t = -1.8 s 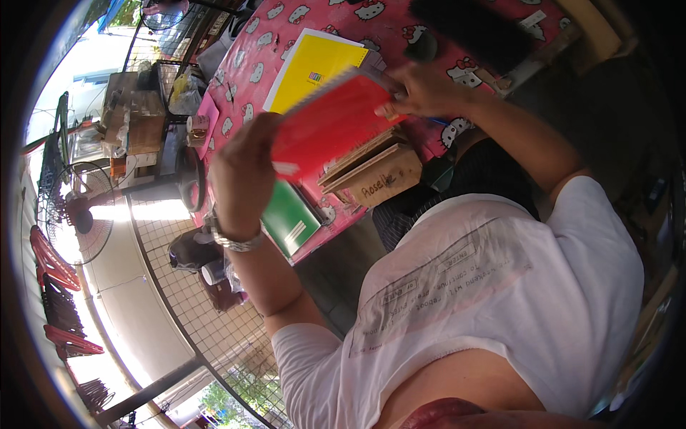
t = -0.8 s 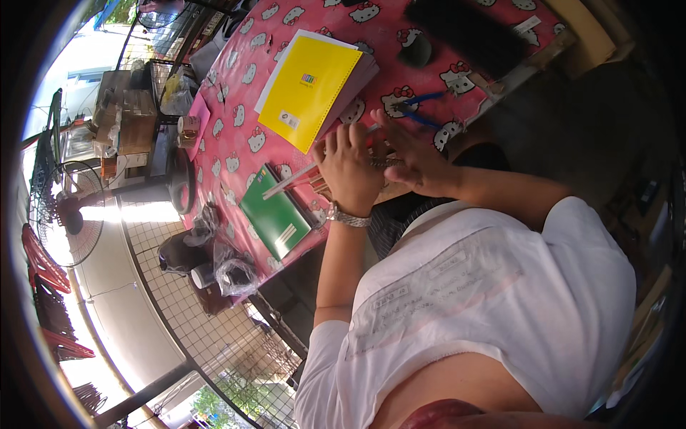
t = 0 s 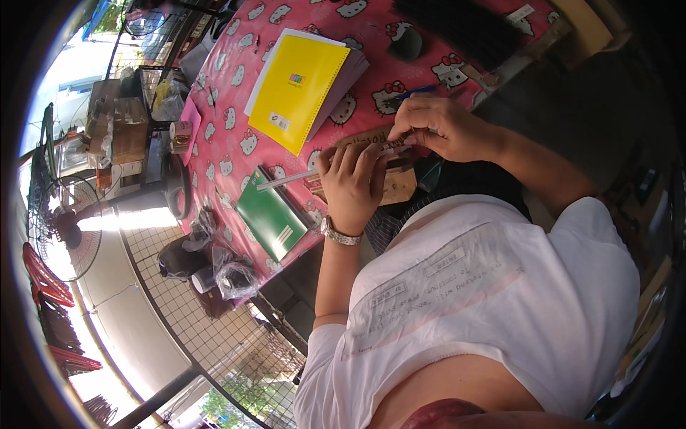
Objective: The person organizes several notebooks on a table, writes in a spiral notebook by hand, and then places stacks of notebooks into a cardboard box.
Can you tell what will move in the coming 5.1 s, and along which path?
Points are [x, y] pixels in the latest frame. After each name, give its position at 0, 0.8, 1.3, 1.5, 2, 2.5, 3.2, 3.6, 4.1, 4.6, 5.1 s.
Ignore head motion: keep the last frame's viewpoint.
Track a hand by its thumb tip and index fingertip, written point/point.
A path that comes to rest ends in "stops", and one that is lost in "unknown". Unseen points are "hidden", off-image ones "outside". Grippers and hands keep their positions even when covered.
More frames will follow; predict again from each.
red notebook: [334, 169] [333, 172] [332, 174] [332, 174] [330, 178] [329, 174] [337, 172] [339, 172] [335, 168] [351, 166] [352, 162]
dark green rubber pad: [405, 44] [405, 44] [405, 44] [400, 47] [376, 148] [370, 152] [356, 151] [328, 156] [319, 161] [326, 155] [316, 166]
black spiral binding coil: [399, 149] [398, 148] [403, 154] [395, 159] [393, 163] [395, 163] [392, 158] [391, 155] [402, 143] [401, 147] [397, 145]
left hand: [380, 156]/[377, 146] [378, 154]/[375, 140] [393, 165]/[384, 151] [386, 164]/[384, 151] [379, 167]/[364, 158] [376, 166]/[364, 156] [376, 170]/[352, 160] [348, 170]/[325, 164] [348, 168]/[320, 161] [349, 171]/[323, 167] [344, 172]/[315, 166]
right hand: [410, 143]/[395, 139] [415, 155]/[399, 143] [382, 83]/[376, 79] [395, 56]/[395, 37] [397, 159]/[379, 151] [400, 156]/[373, 159] [384, 165]/[361, 161] [350, 161]/[332, 157] [338, 161]/[321, 160] [345, 164]/[330, 154] [339, 165]/[319, 169]

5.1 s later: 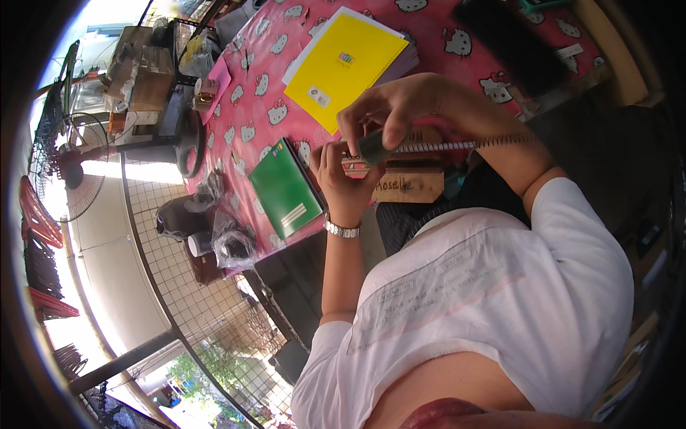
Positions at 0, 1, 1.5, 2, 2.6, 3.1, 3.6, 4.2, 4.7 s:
red notebook: [391, 152] [402, 156] [408, 133] [387, 129] [375, 130] [363, 138] [241, 237] [282, 182] [281, 186]
dark green rubber pad: [373, 146] [357, 136] [417, 29] [453, 46] stops
blue-handled pliers: [466, 115] [466, 115] [466, 115] [462, 118] [347, 194] [344, 202] [458, 111] [471, 107] [471, 107]
black spiral binding coil: [442, 146] [427, 155] [394, 117] [374, 112] [370, 109] [373, 110] [333, 146] [308, 170] [303, 177]
left hand: [380, 161]/[353, 148] [354, 161]/[338, 149] [333, 155]/[322, 149] [302, 163]/[311, 163] [321, 160]/[316, 155] [312, 171]/[309, 163] [225, 180]/[228, 180] [291, 184]/[270, 188] [274, 184]/[256, 192]
right hand: [388, 151]/[362, 152] [362, 154]/[346, 146] [406, 37]/[412, 19] [458, 127]/[459, 98] [368, 191]/[350, 156] [346, 200]/[338, 193] [470, 119]/[462, 95] [490, 49]/[493, 42] [491, 28]/[487, 19]

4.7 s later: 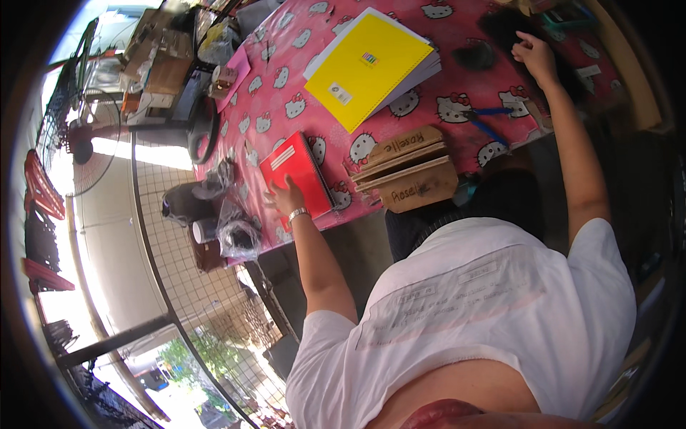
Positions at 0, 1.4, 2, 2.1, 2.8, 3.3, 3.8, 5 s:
red notebook: [297, 175] [316, 180] stops
yellow notebook: [367, 70] [366, 49] [353, 51] [354, 50] [362, 46] [375, 51] [414, 121] [400, 150]
black spiral binding coil: [525, 48] [469, 60] [407, 44] [406, 44] [420, 58] [430, 69] [459, 109] [482, 119]
left hand: [288, 173]/[269, 180] [376, 81]/[373, 64] [368, 71]/[362, 61] [369, 72]/[363, 61] [376, 72]/[369, 62] [399, 64]/[385, 54] [382, 108]/[386, 94] [436, 135]/[422, 121]
right hand: [516, 44]/[513, 34] [469, 61]/[461, 52] [421, 56]/[424, 49] [419, 56]/[424, 49] [428, 40]/[431, 40] [427, 8]/[423, 15] [440, 126]/[436, 111] [478, 128]/[467, 103]

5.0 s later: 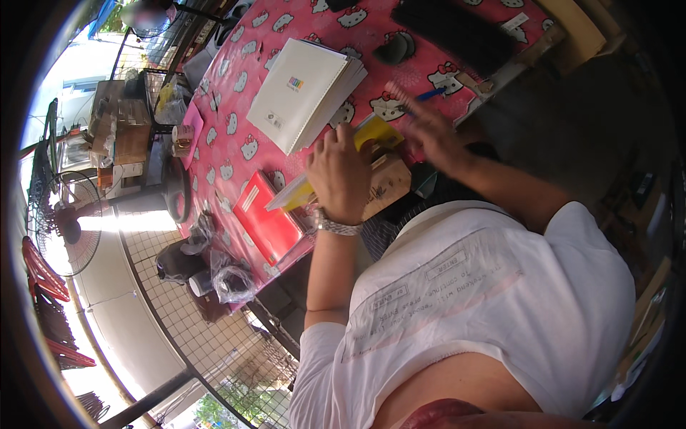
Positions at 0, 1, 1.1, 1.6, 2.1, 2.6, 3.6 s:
yellow notebook: [332, 166] [326, 174] [328, 173] [335, 175] [334, 175] [335, 177] [337, 181]
dark green rubber pad: [394, 48] [394, 48] [394, 48] [394, 48] [394, 48] [394, 48] [381, 60]
black spiral binding coil: [405, 109] [387, 128] [390, 131] [409, 140] [407, 139] [414, 133] [405, 151]
left hand: [367, 141]/[349, 132] [369, 140]/[363, 138] [368, 145]/[365, 143] [382, 153]/[377, 148] [381, 149]/[375, 145] [379, 150]/[376, 139] [395, 167]/[392, 158]
right hand: [401, 120]/[387, 99] [396, 121]/[373, 120] [400, 130]/[377, 128] [413, 142]/[395, 137] [412, 138]/[394, 136] [406, 141]/[391, 127] [379, 76]/[376, 58]

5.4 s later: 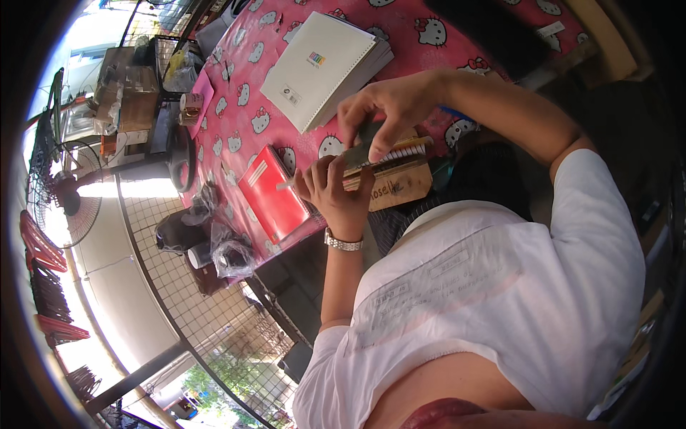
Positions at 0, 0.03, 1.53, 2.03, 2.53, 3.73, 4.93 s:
yellow notebook: [359, 166] [359, 166] [377, 154] [371, 158] [378, 155] [380, 129] [381, 125]
dark green rubber pad: [362, 146] [361, 152] [345, 155] [329, 158] [332, 162] [428, 40] [428, 40]
blue-handled pliers: [452, 112] [452, 112] hidden hidden hidden [491, 77] [337, 206]
black spiral binding coil: [413, 151] [415, 141] [427, 141] [412, 144] [412, 148] [369, 106] [361, 101]
left hand: [366, 168]/[346, 159] [366, 168]/[346, 157] [359, 169]/[335, 162] [336, 179]/[320, 168] [332, 176]/[321, 167] [300, 156]/[304, 152] [305, 165]/[302, 157]
right hand: [381, 159]/[359, 143] [380, 159]/[358, 147] [373, 159]/[347, 158] [353, 162]/[333, 155] [352, 163]/[328, 162] [465, 101]/[469, 73] [331, 197]/[327, 179]

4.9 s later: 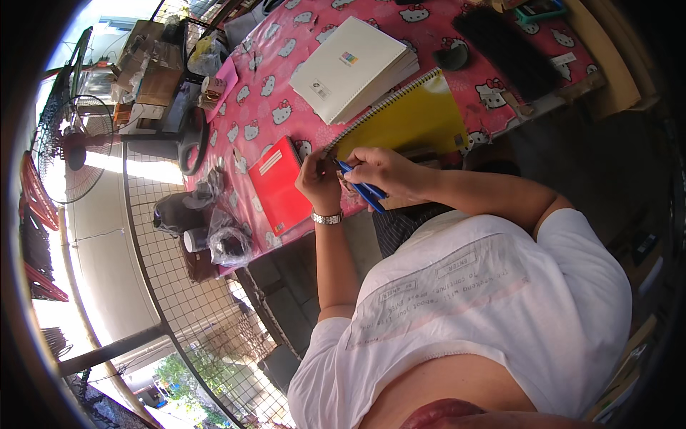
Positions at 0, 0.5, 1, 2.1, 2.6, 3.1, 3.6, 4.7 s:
yellow notebook: [405, 124] [272, 187] [280, 173] stops
blue-handled pliers: [361, 186] [452, 102] [450, 110] [446, 112] [448, 111] [452, 120] stops
black spiral binding coil: [386, 104] [301, 173] hidden hidden hidden hidden hidden hidden
left hand: [324, 158]/[322, 149] [256, 226]/[256, 223] [270, 229]/[260, 230] [408, 27]/[385, 6] outside [518, 7]/outside [548, 62]/[550, 56] [505, 32]/[506, 30]
right hand: [350, 186]/[347, 170] [455, 110]/[453, 87] [450, 126]/[448, 96] [446, 124]/[445, 97] [446, 125]/[445, 96] [449, 129]/[445, 92] [586, 171]/[584, 164] [542, 22]/[540, 20]

